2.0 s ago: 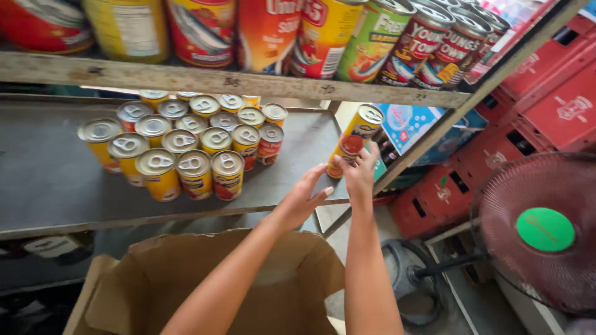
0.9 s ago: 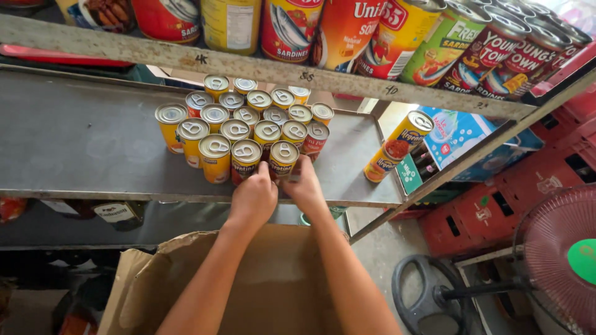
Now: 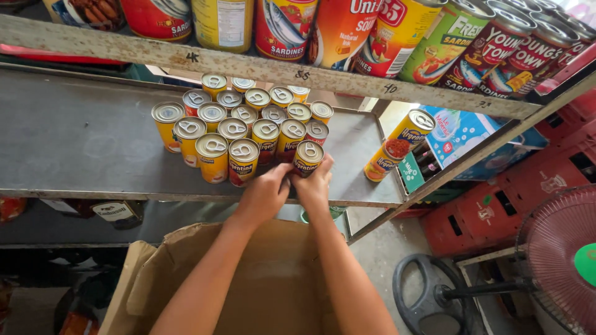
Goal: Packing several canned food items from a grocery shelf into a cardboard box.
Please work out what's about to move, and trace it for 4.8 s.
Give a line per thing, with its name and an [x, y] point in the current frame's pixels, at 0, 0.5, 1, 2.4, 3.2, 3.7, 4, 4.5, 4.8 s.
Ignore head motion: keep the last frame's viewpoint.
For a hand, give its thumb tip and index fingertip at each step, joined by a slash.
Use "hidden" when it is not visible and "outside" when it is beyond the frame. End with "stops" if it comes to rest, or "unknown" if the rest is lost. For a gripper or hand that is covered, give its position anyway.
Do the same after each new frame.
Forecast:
yellow Argentina can with red picture: [306, 159] [307, 162] [307, 162] [307, 162] [304, 177] [305, 178] [304, 179] [306, 180] [316, 177]
yellow Argentina can with red picture: [243, 161] [247, 157] [254, 156] [329, 155] [327, 142] [323, 138] [324, 138] [323, 139] [339, 140]
left hand: [288, 181]/[291, 165] [246, 171]/[240, 146] [252, 176]/[251, 147] [285, 166]/[283, 140] [296, 178]/[299, 153] [297, 179]/[300, 155] [298, 179]/[300, 154] [298, 181]/[300, 155] [305, 185]/[311, 162]
right hand: [292, 173]/[323, 153] [273, 178]/[286, 153] [257, 196]/[267, 154] [307, 159]/[346, 138] [305, 159]/[333, 142] [302, 157]/[322, 146] [303, 160]/[320, 150] [303, 163]/[319, 153] [317, 161]/[335, 153]

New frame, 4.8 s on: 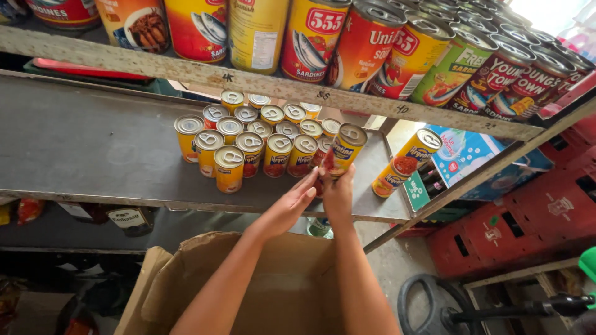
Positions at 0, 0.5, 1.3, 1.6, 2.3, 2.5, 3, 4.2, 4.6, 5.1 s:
yellow Argentina can with red picture: [322, 184] [357, 191] stops
yellow Argentina can with red picture: [345, 149] [380, 159] [385, 158] stops
yellow pull-tab can: [229, 168] [229, 168] [229, 168] [229, 168] [223, 159] [232, 166] [278, 174] [284, 177] [284, 185] [284, 188]
yellow Argentina can with red picture: [250, 154] [250, 154] [250, 154] [250, 154] [250, 154] [250, 154] [250, 154] [253, 174] [271, 160] [281, 152]
left hand: [312, 191]/[318, 169] [345, 202]/[349, 181] [317, 180]/[315, 156] [243, 165]/[210, 146] [239, 165]/[195, 150] [248, 171]/[214, 154] [272, 173]/[266, 156] [271, 183]/[231, 170] [286, 179]/[253, 141] [293, 180]/[266, 149]
right hand: [323, 169]/[340, 162] [353, 175]/[373, 172] [362, 180]/[403, 179] [302, 173]/[328, 149] [256, 196]/[267, 162] [256, 194]/[267, 163] [266, 191]/[284, 166] [268, 196]/[286, 168] [276, 197]/[288, 168] [274, 197]/[281, 168]

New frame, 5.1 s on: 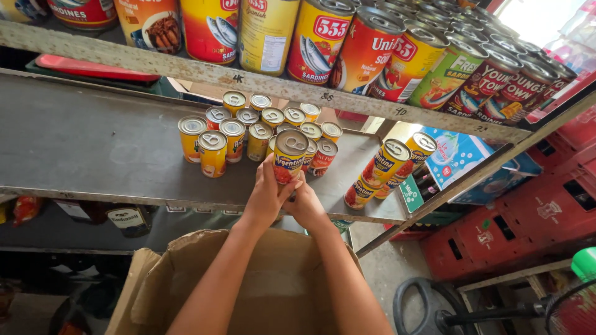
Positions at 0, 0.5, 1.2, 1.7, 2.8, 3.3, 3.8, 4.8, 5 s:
yellow pull-tab can: [290, 191] [290, 192] [290, 193] [290, 191] [315, 194] [331, 195] stops
yellow Argentina can with red picture: [290, 155] [294, 154] [294, 153] [293, 153] [326, 158] [348, 162] [348, 161] [354, 159] [355, 159]
left hand: [298, 183]/[272, 152] [300, 181]/[283, 158] [297, 180]/[283, 159] [294, 180]/[280, 159] [322, 185]/[310, 162] [340, 188]/[331, 166] [336, 188]/[330, 165] [319, 176]/[319, 166] [327, 187]/[329, 168]
right hand: [279, 199]/[286, 171] [280, 199]/[285, 168] [280, 199]/[290, 168] [281, 197]/[289, 171] [302, 192]/[319, 176] [331, 192]/[345, 187] [325, 187]/[346, 175] [330, 179]/[347, 178] [334, 180]/[348, 177]

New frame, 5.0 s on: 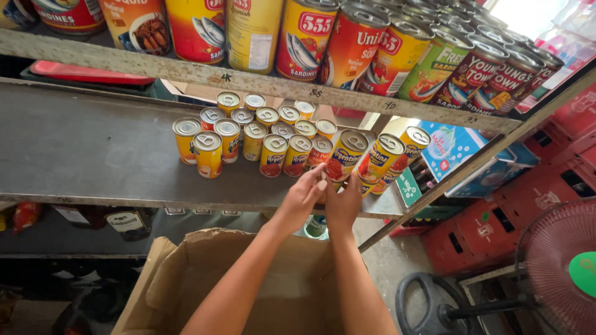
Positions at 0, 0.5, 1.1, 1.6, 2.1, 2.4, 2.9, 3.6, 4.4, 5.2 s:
yellow pull-tab can: [208, 154] [208, 154] [208, 154] [200, 149] [224, 154] [249, 162] [259, 169] [260, 171] [274, 160] [294, 152]
yellow Argentina can with red picture: [273, 155] [273, 155] [273, 155] [265, 155] [268, 159] [274, 168] [285, 172] [286, 176] [291, 187] [291, 185]
left hand: [320, 183]/[322, 164] [326, 185]/[326, 162] [243, 152]/[225, 121] [234, 164]/[218, 137] [232, 162]/[230, 146] [256, 166]/[244, 144] [271, 179]/[242, 144] [266, 194]/[246, 160] [290, 179]/[261, 140] [299, 178]/[278, 148]
right hand: [328, 176]/[342, 173] [328, 175]/[341, 168] [286, 177]/[307, 150] [270, 172]/[281, 145] [264, 174]/[271, 166] [263, 178]/[277, 157] [273, 180]/[300, 150] [271, 191]/[298, 157] [283, 186]/[295, 159] [286, 183]/[298, 162]

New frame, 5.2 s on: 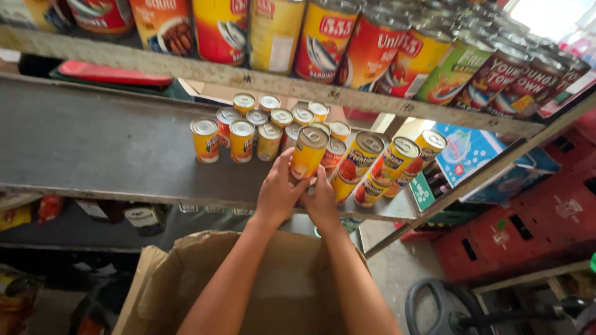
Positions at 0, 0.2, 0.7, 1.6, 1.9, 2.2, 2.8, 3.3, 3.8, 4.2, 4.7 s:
yellow pull-tab can: [308, 153] [307, 151] [304, 152] [308, 152] [308, 152] [309, 152] [308, 151] [315, 150] [318, 147] [316, 147] [330, 145]
yellow Argentina can with red picture: [305, 186] [299, 184] [296, 187] [296, 191] [297, 192] [298, 192] [299, 187] [307, 186] [309, 180] [306, 177] [316, 175]
left hand: [313, 179]/[292, 148] [309, 177]/[295, 156] [309, 181]/[293, 158] [293, 174]/[291, 159] [294, 174]/[292, 158] [295, 174]/[293, 158] [299, 180]/[288, 159] [306, 179]/[296, 157] [303, 176]/[294, 173] [296, 172]/[291, 167] [309, 184]/[305, 164]
right hand: [298, 184]/[311, 163] [296, 183]/[308, 165] [293, 188]/[302, 168] [293, 178]/[307, 169] [296, 177]/[313, 163] [296, 178]/[311, 166] [289, 190]/[311, 173] [296, 186]/[319, 174] [300, 188]/[310, 195] [290, 187]/[291, 193] [305, 184]/[304, 191]

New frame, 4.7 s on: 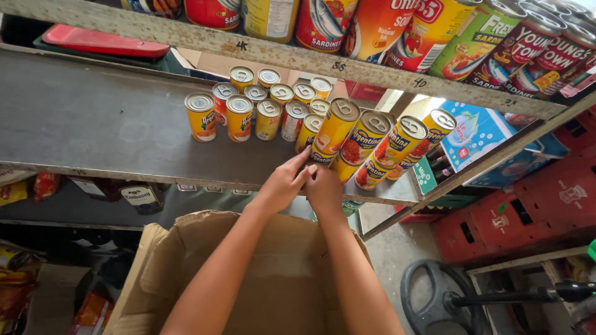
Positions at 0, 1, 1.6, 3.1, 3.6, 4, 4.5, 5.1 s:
yellow can with plain lid: [239, 118] [239, 118] [242, 117] [263, 147] [262, 146] [263, 148] [263, 150] [250, 136]
yellow Argentina pull-tab can: [310, 132] [310, 132] [309, 133] [291, 155] [290, 160] stops
left hand: [312, 168]/[308, 147] [277, 138]/[269, 94] [258, 137]/[251, 111] [280, 147]/[254, 126] [278, 148]/[250, 123] [278, 148]/[247, 120] [276, 162]/[243, 120] [271, 140]/[222, 118]
right hand: [307, 168]/[306, 175] [272, 160]/[288, 117] [280, 159]/[285, 128] [282, 162]/[296, 135] [278, 170]/[300, 133] [277, 177]/[296, 148] [278, 180]/[300, 153] [276, 183]/[295, 164]

